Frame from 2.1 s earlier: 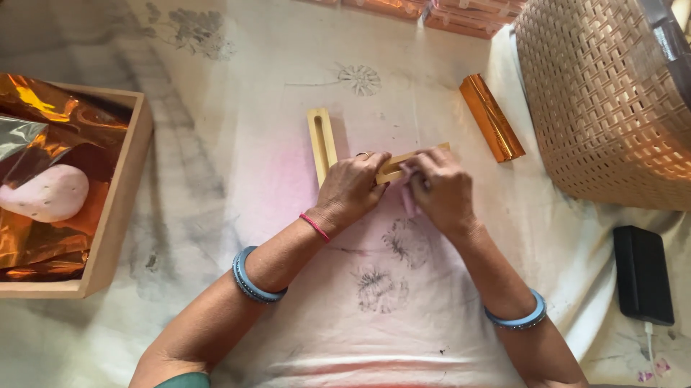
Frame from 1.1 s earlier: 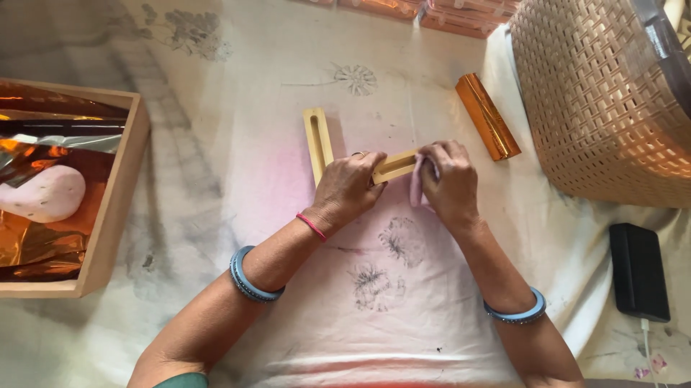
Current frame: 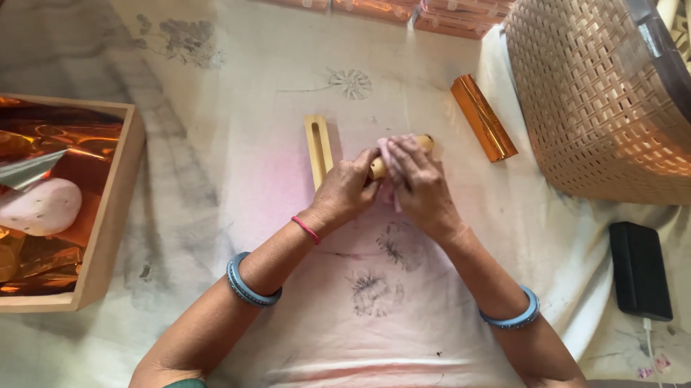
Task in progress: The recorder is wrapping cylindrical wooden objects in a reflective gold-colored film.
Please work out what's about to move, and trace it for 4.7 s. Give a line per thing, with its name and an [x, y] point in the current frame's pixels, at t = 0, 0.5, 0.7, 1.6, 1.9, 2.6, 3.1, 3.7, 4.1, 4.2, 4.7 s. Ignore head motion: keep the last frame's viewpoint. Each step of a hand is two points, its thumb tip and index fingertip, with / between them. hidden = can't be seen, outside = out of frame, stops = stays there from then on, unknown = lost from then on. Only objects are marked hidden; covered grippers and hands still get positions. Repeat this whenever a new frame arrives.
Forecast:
slotted half-round wooden piece: [383, 165] [383, 164] [384, 163] [389, 162] [398, 165] [395, 163] [400, 161] [406, 158] [399, 159] [398, 158] [392, 155]
pink cloth: [391, 167] [390, 165] [395, 160] [389, 178] [386, 180] [424, 177] [393, 178] [398, 163] [414, 189] [414, 189] [415, 196]
left hand: [379, 180]/[378, 152] [381, 180]/[378, 153] [380, 176]/[380, 153] [377, 188]/[380, 118] [371, 181]/[391, 144] [394, 188]/[392, 151] [394, 187]/[404, 160] [393, 175]/[388, 177] [389, 167]/[386, 156] [386, 166]/[384, 152] [381, 159]/[374, 145]
right hand: [396, 165]/[388, 141] [394, 170]/[390, 148] [402, 164]/[397, 142] [386, 181]/[375, 160] [385, 182]/[371, 165] [432, 152]/[430, 134] [402, 180]/[384, 162] [401, 176]/[385, 159] [414, 167]/[415, 138] [412, 169]/[416, 138] [414, 172]/[416, 154]

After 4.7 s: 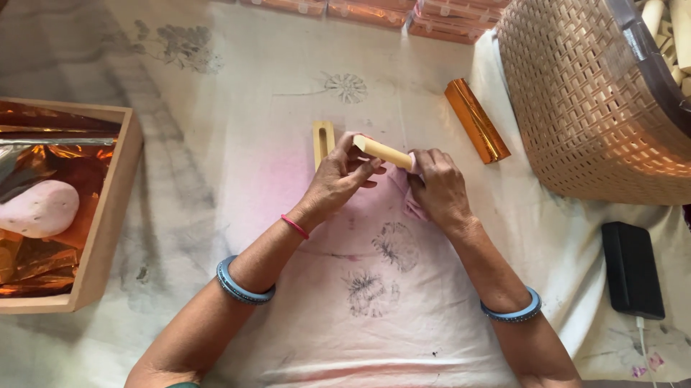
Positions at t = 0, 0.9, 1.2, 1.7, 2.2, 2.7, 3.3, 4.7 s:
slotted half-round wooden piece: [389, 155] [344, 156] [365, 207] [376, 211] [368, 177] [360, 171] [358, 179] [398, 174]
slotted half-round wooden piece: [324, 154] [324, 154] [324, 154] [324, 154] [324, 154] [324, 154] [324, 154] [338, 186]
pink cloth: [412, 196] [383, 204] [381, 196] [412, 190] [373, 210] [352, 228] [363, 229] [475, 208]
left hand: [378, 159]/[371, 145] [346, 136]/[356, 149] [373, 154]/[401, 185] [397, 175]/[405, 197] [366, 145]/[387, 157] [351, 139]/[375, 148] [354, 139]/[371, 161] [354, 143]/[347, 135]
right hand: [411, 173]/[413, 154] [384, 190]/[395, 188] [382, 182]/[384, 159] [438, 153]/[414, 145] [383, 182]/[382, 164] [340, 229]/[377, 163] [358, 228]/[354, 180] [397, 195]/[410, 158]

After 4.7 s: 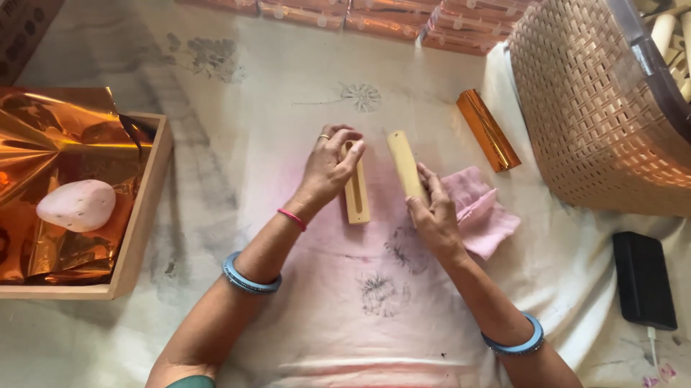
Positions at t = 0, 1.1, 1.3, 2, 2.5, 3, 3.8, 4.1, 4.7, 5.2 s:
slotted half-round wooden piece: [409, 177] [398, 182] [406, 183] [373, 184] [373, 185] [383, 174] stops
slotted half-round wooden piece: [354, 183] [362, 188] [358, 187] [363, 193] [364, 193] hidden hidden hidden hidden hidden
left hand: [367, 147]/[361, 139] [358, 203]/[352, 173] [358, 203]/[344, 178] [357, 207]/[352, 153] [354, 207]/[353, 152] [348, 180]/[350, 151] [349, 177]/[352, 153] [346, 179]/[352, 152] [349, 187]/[351, 159] [351, 186]/[349, 163]
right hand: [408, 197]/[421, 162] [409, 208]/[410, 172] [423, 205]/[420, 174] [384, 200]/[379, 173] [385, 201]/[378, 172] [393, 194]/[394, 161] [428, 188]/[425, 167] [415, 199]/[419, 169] stops

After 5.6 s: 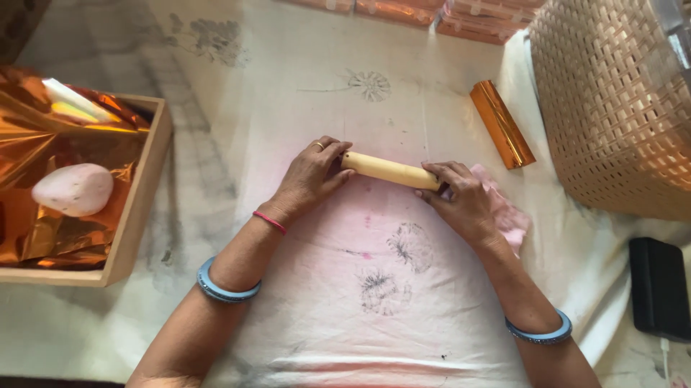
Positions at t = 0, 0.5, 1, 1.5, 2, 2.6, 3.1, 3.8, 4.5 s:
slotted half-round wooden piece: [391, 171] [383, 175] [384, 168] [385, 168] [386, 168] [386, 165] [383, 163] [392, 173] [420, 148]
slotted half-round wooden piece: hidden [363, 169] [363, 169] [363, 169] [363, 169] [363, 169] [363, 169] [363, 169] [431, 138]
gold and silver foil sheet: [59, 149] [59, 149] [4, 162] [41, 148] [38, 142] outside outside [266, 151] [278, 154]
pale pink stone: [74, 190] [74, 190] [74, 190] [74, 190] [74, 190] outside [12, 209] stops
left hand: [352, 175]/[350, 146] [283, 191]/[278, 150] outside [64, 139]/[35, 107] [38, 115]/[29, 117] outside outside [367, 153]/[356, 150] [358, 165]/[358, 162]
right hand: [417, 195]/[425, 164] [402, 193]/[411, 161] [401, 188]/[412, 161] [403, 189]/[414, 161] [403, 190]/[414, 162] [404, 187]/[414, 159] [400, 188]/[412, 154] [407, 190]/[418, 159] [432, 175]/[454, 147]

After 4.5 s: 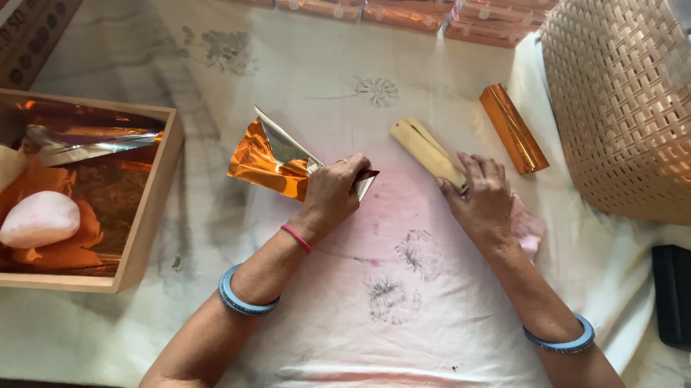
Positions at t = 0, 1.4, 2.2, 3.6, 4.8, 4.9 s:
gold and silver foil sheet: [286, 164] [340, 210] [345, 193] [343, 170] [365, 173] [364, 175]
left hand: [365, 174]/[364, 171] [369, 180]/[369, 173] [332, 241]/[338, 238] [368, 228]/[365, 200] [368, 234]/[369, 206] [368, 233]/[368, 208]
right hand: [439, 183]/[461, 155] [443, 189]/[435, 181] [399, 243]/[392, 233] [401, 224]/[400, 215] [423, 184]/[424, 179] [410, 185]/[413, 173]

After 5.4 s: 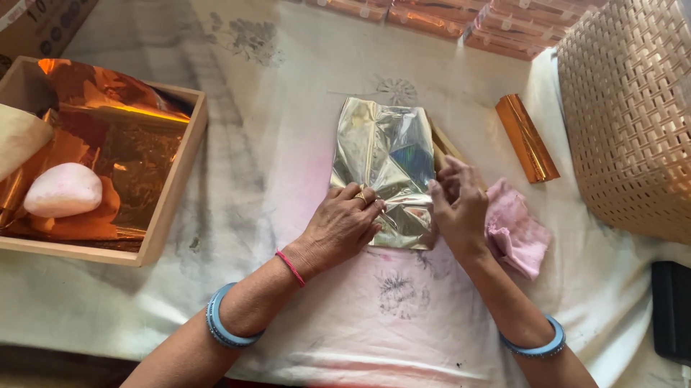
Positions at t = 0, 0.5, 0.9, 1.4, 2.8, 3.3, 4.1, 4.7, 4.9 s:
left hand: [378, 227]/[382, 203] [378, 220]/[376, 212] [385, 192]/[393, 168] [393, 178]/[393, 159] [427, 170]/[420, 144] [413, 187]/[407, 159] [415, 203]/[415, 161] stops
right hand: [430, 181]/[442, 161] [389, 216]/[390, 193] [375, 237]/[381, 191] [375, 232]/[380, 197] [366, 254]/[362, 222] [363, 261]/[356, 241] [440, 172]/[459, 145] [453, 166]/[462, 153] [443, 173]/[458, 160]

